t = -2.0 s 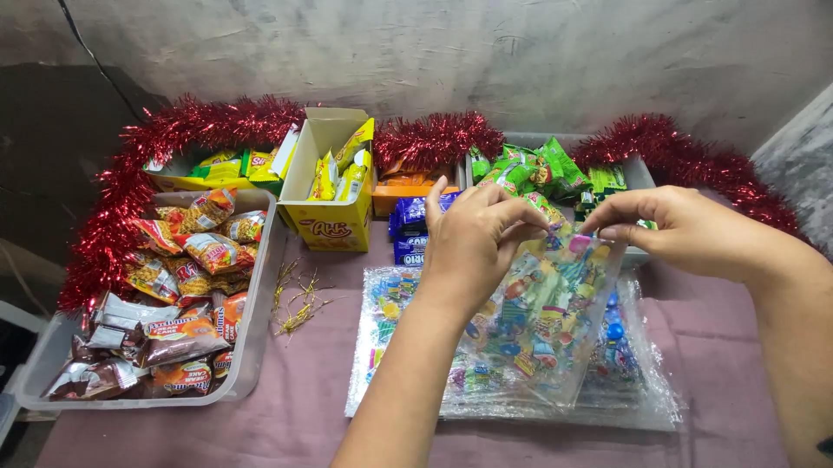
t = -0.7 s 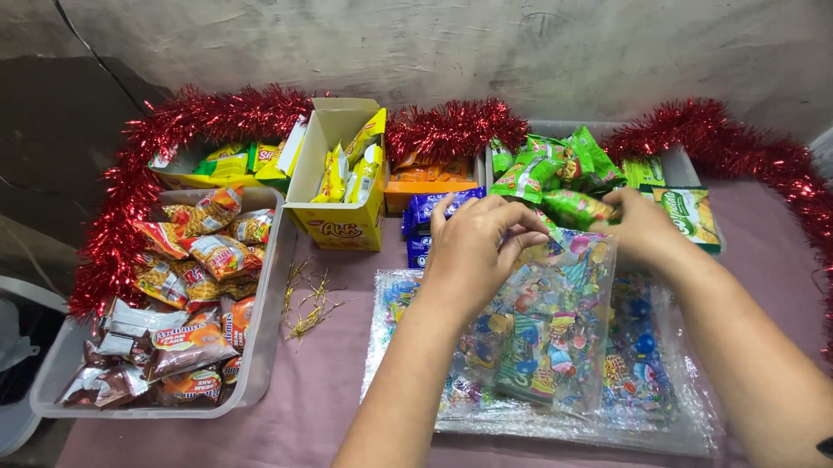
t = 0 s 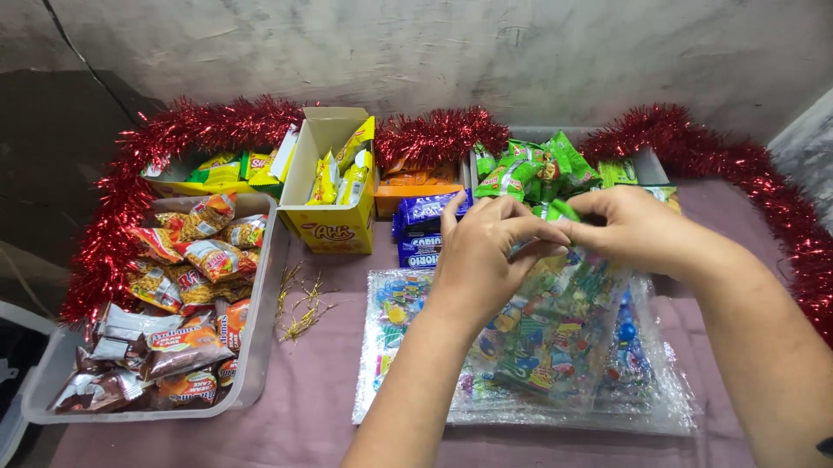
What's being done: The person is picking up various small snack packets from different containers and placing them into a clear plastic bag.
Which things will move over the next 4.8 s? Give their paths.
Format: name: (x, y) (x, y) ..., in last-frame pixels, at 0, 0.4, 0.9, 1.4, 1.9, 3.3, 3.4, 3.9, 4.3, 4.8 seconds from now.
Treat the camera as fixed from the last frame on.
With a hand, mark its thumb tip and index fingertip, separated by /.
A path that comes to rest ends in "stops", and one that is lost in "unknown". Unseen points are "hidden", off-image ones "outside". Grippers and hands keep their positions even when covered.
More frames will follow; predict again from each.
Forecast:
clear printed plastic bag: (553, 322) (545, 319) (549, 271) (549, 259) (542, 254) (534, 294) (535, 293) (530, 302) (538, 310) (527, 298)
green snack packet: (557, 216) (537, 308) (523, 279) (516, 285) (524, 298) (504, 320) (505, 320) (492, 320) (497, 328) (496, 305)
left hand: (562, 253)/(561, 241) (551, 257)/(556, 248) (534, 280)/(446, 232) (513, 287)/(496, 275) (523, 278)/(505, 271) (481, 242)/(494, 220) (486, 232)/(488, 229) (467, 232)/(442, 245) (479, 245)/(474, 241) (448, 192)/(461, 190)
right hand: (553, 230)/(580, 248) (601, 234)/(595, 195) (553, 300)/(545, 282) (562, 323)/(553, 303) (554, 314)/(554, 286) (601, 280)/(611, 179) (605, 261)/(582, 212) (602, 238)/(617, 258) (614, 242)/(634, 268) (552, 249)/(541, 245)

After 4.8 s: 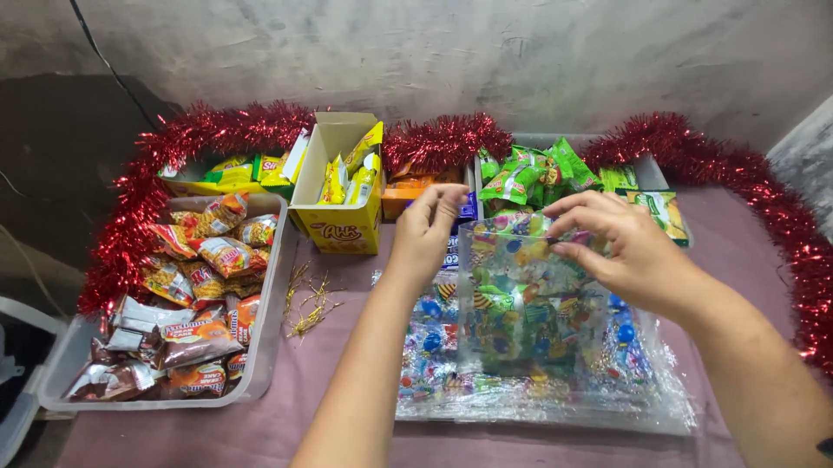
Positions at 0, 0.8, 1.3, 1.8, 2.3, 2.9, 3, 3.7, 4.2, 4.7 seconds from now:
clear printed plastic bag: (531, 296) (519, 284) (517, 285) (518, 290) (525, 295) (529, 300) (529, 301) (531, 283) (531, 251) (552, 247)
green snack packet: (501, 302) (496, 296) (491, 301) (494, 303) (495, 309) (499, 314) (501, 314) (521, 305) (528, 277) (545, 287)
blue cookie packet: (463, 205) (463, 205) (452, 199) (467, 154) (500, 197) hidden hidden hidden (473, 262) (496, 269)
left hand: (456, 192)/(468, 192) (435, 227)/(435, 186) (445, 212)/(434, 188) (486, 151)/(457, 155) (520, 226)/(491, 205) (517, 231)/(479, 212) (459, 228)/(476, 215) (504, 320)/(499, 286) (514, 278)/(502, 252) (539, 291)/(506, 244)
right hand: (556, 249)/(545, 245) (540, 244)/(534, 238) (538, 241)/(535, 238) (544, 249)/(534, 239) (551, 258)/(543, 247) (549, 261)/(539, 250) (547, 263)/(539, 250) (556, 248)/(546, 239) (583, 266)/(611, 201) (562, 270)/(577, 240)

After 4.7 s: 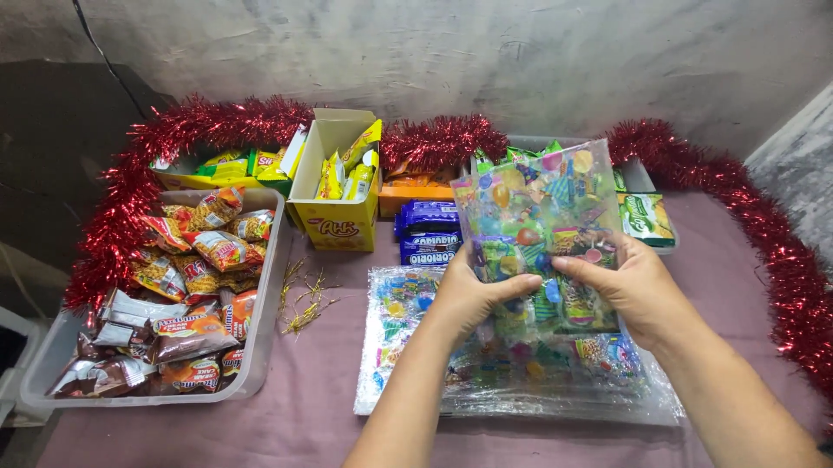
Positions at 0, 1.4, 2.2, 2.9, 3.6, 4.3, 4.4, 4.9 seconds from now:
clear printed plastic bag: (547, 241) (556, 287) (533, 275) (500, 252) (493, 244) (496, 247) (496, 251) (500, 264)
green snack packet: (540, 279) (539, 310) hidden hidden hidden hidden hidden hidden
blue cookie packet: (495, 260) (500, 277) hidden hidden hidden hidden hidden hidden
orange snack packet: hidden hidden hidden hidden (428, 185) (432, 144) (437, 141) (509, 212)
left hand: (536, 280)/(502, 238) (525, 291)/(515, 268) (491, 208)/(468, 223) (410, 178)/(427, 163) (440, 187)/(400, 187) (432, 153)/(416, 123) (432, 146)/(426, 122) (507, 216)/(524, 183)
right hand: (557, 262)/(570, 234) (615, 232)/(610, 227) (616, 227)/(617, 237) (543, 234)/(537, 227) (537, 227)/(527, 221) (536, 220)/(527, 207) (539, 224)/(531, 211) (544, 240)/(536, 231)

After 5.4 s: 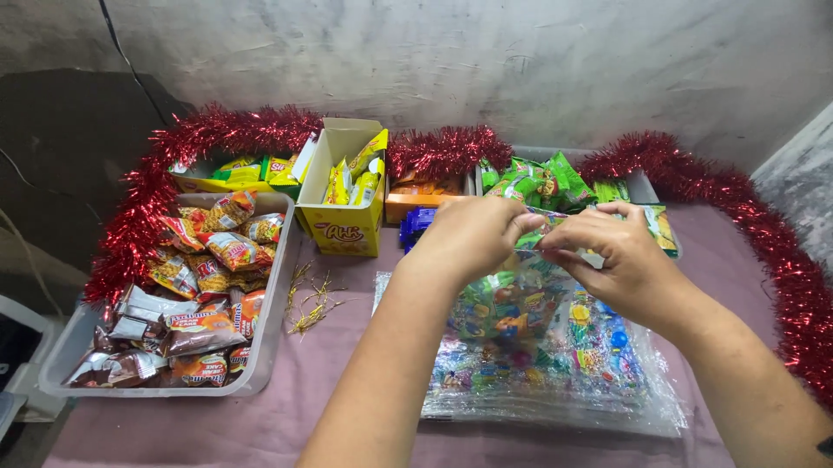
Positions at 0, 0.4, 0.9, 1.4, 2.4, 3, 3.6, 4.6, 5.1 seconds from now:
clear printed plastic bag: (508, 286) (503, 277) (504, 289) (497, 279) (472, 263) (477, 265) (474, 267) (479, 281) (480, 276)
long yellow snack bar: hidden hidden hidden hidden hidden (361, 175) (437, 159) (483, 266) (483, 279)
left hand: (535, 221)/(525, 232) (491, 242)/(453, 248) (468, 257)/(458, 249) (365, 160)/(345, 158) (408, 171)/(366, 213) (359, 178)/(357, 169) (434, 140)/(416, 158) (504, 233)/(486, 235) (491, 211)/(483, 197)
right hand: (549, 261)/(543, 257) (553, 264)/(545, 253) (563, 261)/(559, 247) (540, 273)/(529, 263) (510, 261)/(502, 260) (513, 257)/(504, 255) (512, 256)/(505, 254) (509, 261)/(505, 258) (511, 268)/(506, 262)

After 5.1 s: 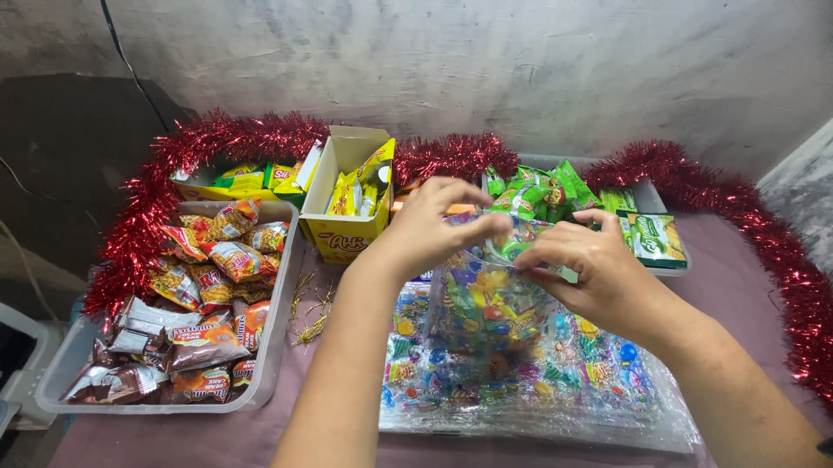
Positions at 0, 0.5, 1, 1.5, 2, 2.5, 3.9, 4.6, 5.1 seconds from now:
clear printed plastic bag: (492, 289) (489, 292) (505, 291) (512, 302) (493, 297) (441, 272) (424, 260) stops
long yellow snack bar: (495, 292) (495, 270) (510, 271) (519, 281) (501, 283) (449, 271) (429, 272) stops
slim yellow snack bar: hidden hidden hidden hidden hidden hidden (264, 126) (344, 199) (344, 199)
left hand: (505, 224)/(494, 208) (456, 248)/(453, 239) (461, 237)/(456, 232) (464, 240)/(461, 242) (466, 258)/(459, 257) (321, 176)/(324, 175) (237, 136)/(246, 128) (279, 168)/(282, 165) (288, 187)/(270, 191)
right hand: (523, 281)/(517, 274) (554, 260)/(550, 249) (585, 261)/(596, 254) (592, 257)/(602, 255) (523, 280)/(519, 273) (471, 263)/(468, 261) (453, 255)/(445, 256) stops

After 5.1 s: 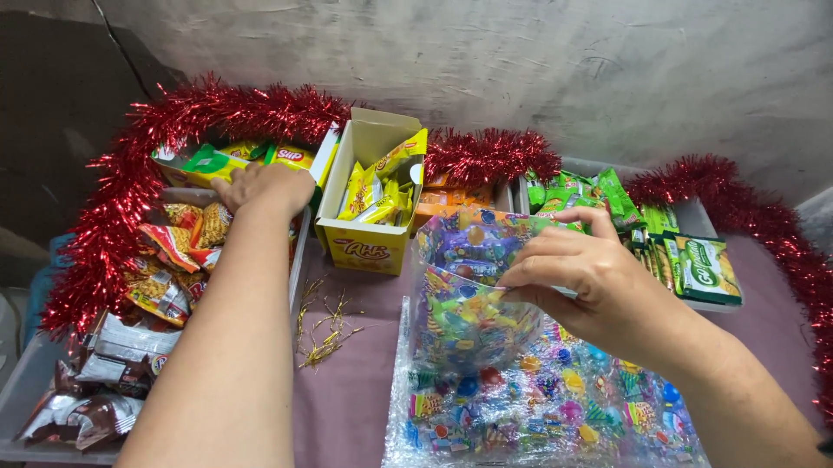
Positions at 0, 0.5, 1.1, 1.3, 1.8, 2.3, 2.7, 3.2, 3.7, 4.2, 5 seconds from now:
clear printed plastic bag: (476, 292) (475, 292) (473, 292) (474, 290) (474, 294) (482, 301) (485, 306) (490, 327) stops
yellow and green Siip packet: (292, 157) (292, 157) (301, 151) (297, 156) (294, 151) (270, 137) (311, 142) (495, 254) (508, 277) stops
red and orange snack packet: (243, 287) (243, 287) (243, 287) (243, 287) (243, 287) (243, 287) (243, 287) (243, 287) (243, 287) (240, 272) (276, 225)
left hand: (296, 175)/(272, 177) (288, 183)/(280, 183) (282, 174)/(293, 132) (281, 176)/(288, 137) (267, 140)/(283, 136) (233, 145)/(234, 132) (251, 150)/(242, 153) (480, 236)/(489, 211) (476, 235)/(472, 212) (262, 262)/(216, 250) (263, 207)/(218, 178)
right hand: (509, 298)/(504, 292) (511, 295)/(506, 296) (508, 294)/(504, 292) (510, 293)/(505, 290) (509, 294)/(501, 292) (508, 298)/(506, 296) (503, 308)/(504, 299) (506, 314)/(510, 303) (512, 320)/(513, 311) (517, 321)/(509, 321) (516, 324)/(511, 324)

